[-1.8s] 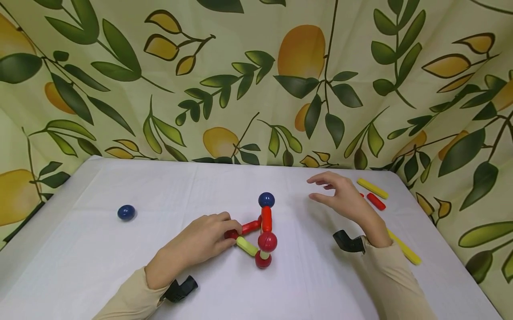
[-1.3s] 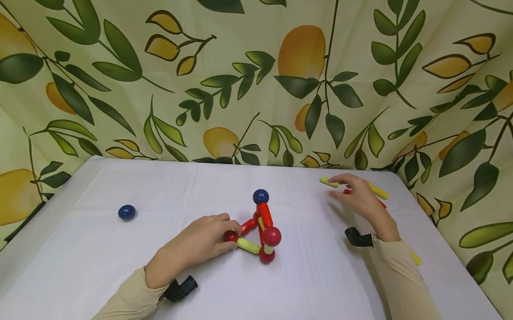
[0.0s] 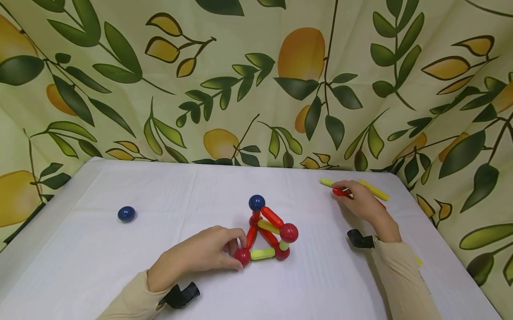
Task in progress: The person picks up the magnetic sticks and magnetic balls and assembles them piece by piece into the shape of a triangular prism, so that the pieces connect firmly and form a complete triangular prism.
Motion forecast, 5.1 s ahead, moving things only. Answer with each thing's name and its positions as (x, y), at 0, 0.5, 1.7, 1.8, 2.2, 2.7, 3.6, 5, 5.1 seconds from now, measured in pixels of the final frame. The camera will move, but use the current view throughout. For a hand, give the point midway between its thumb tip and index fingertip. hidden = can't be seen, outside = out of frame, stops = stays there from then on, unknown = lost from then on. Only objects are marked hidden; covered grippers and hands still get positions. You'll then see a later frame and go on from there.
magnetic stick-and-ball structure: (265, 234) (267, 237) (256, 230) stops
short red magnetic stick: (341, 193) (331, 185) (313, 189) (312, 192) (296, 216) (281, 236) (259, 257) stops
left hand: (246, 263) (250, 258) (234, 232) (235, 227) (242, 229) (239, 232) (241, 231) (213, 213) (209, 212)
right hand: (340, 194) (330, 187) (311, 194) (309, 198) (292, 223) (277, 241) (256, 263) (254, 270) (254, 270)

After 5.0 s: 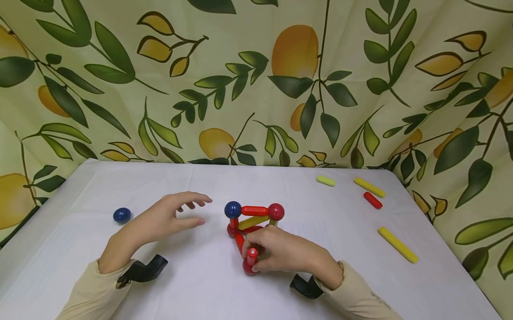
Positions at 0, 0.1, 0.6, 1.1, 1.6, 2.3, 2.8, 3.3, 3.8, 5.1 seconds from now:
short red magnetic stick: (252, 257) (252, 257) (252, 257) (251, 256) (252, 256) (252, 257) (251, 253) (246, 248) (244, 247) (244, 252)
blue magnetic ball: (122, 215) (122, 215) (122, 215) (122, 215) (122, 215) (138, 212) (161, 205) (196, 207) (238, 229) (246, 240)
left hand: (208, 213) (204, 212) (177, 205) (149, 207) (136, 213) (144, 215) (169, 208) (203, 212) (246, 235) (234, 218)
right hand: (250, 269) (250, 269) (252, 269) (251, 269) (251, 269) (251, 268) (250, 265) (245, 258) stops

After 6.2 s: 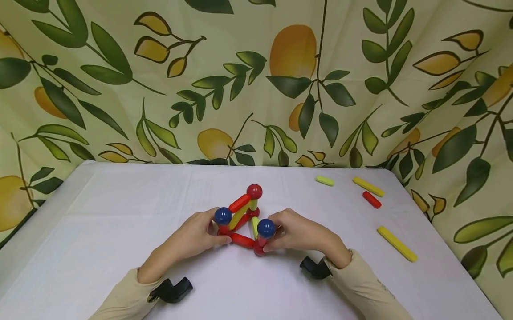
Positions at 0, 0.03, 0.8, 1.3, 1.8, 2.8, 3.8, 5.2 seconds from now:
short red magnetic stick: (262, 241) (263, 241) (266, 236) (267, 236) (267, 236) (262, 238) (258, 242) (251, 242)
blue magnetic ball: (266, 228) (267, 228) (270, 223) (270, 222) (270, 222) (265, 225) (261, 229) (253, 230)
long yellow magnetic stick: (397, 244) (397, 244) (397, 244) (397, 244) (397, 244) (397, 244) (385, 237) (359, 224)
left hand: (232, 232) (232, 233) (231, 244) (231, 245) (230, 243) (227, 240) (223, 236) (249, 251)
right hand: (265, 249) (265, 248) (271, 243) (295, 235) (313, 235) (362, 236) (373, 232) (354, 228)

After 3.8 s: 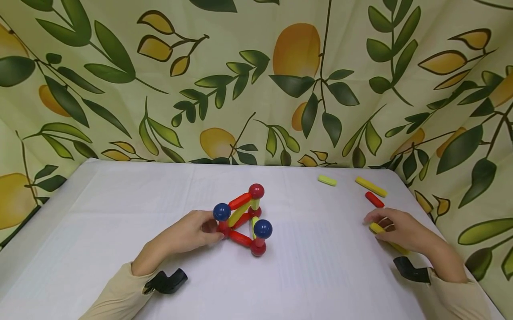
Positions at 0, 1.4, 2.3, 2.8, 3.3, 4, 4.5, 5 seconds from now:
magnetic stick-and-ball structure: (244, 222) (245, 221) (254, 223) stops
short red magnetic stick: (260, 242) (253, 242) (239, 245) (234, 239) stops
blue magnetic ball: (263, 228) (255, 230) (240, 234) (235, 227) stops
long yellow magnetic stick: (388, 238) (362, 225) (311, 234) (298, 237) (287, 243) (261, 241) (254, 235) (250, 230)
left hand: (225, 235) (250, 251) (243, 254) (240, 248) stops
right hand: (375, 233) (356, 229) (307, 234) (295, 243) (284, 249) (261, 246) (255, 238) (251, 235)

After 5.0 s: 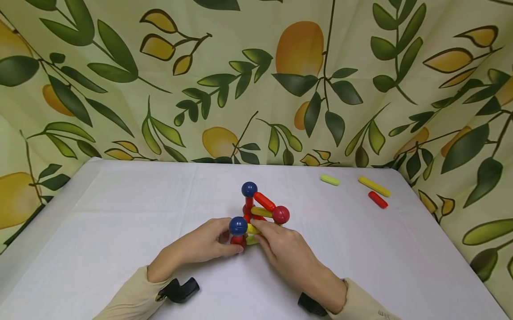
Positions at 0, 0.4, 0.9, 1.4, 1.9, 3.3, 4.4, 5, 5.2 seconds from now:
short red magnetic stick: (378, 200) (378, 200) (378, 200) (378, 200) (378, 200) hidden (372, 203) (363, 198) (356, 194)
right hand: (254, 234) (255, 234) (260, 233) (284, 214) (279, 226) (352, 196) (374, 206) (361, 201) (357, 197)

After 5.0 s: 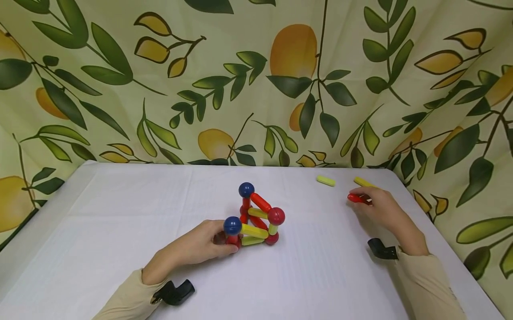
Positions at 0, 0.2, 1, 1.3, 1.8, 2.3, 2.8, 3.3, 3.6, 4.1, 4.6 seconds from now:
short red magnetic stick: (358, 198) (351, 194) (333, 191) (326, 190) (301, 198) (288, 200) (271, 207) (255, 218) (254, 219) stops
right hand: (356, 201) (352, 197) (332, 194) (326, 194) (300, 203) (287, 206) (268, 213) (256, 223) (254, 224) stops

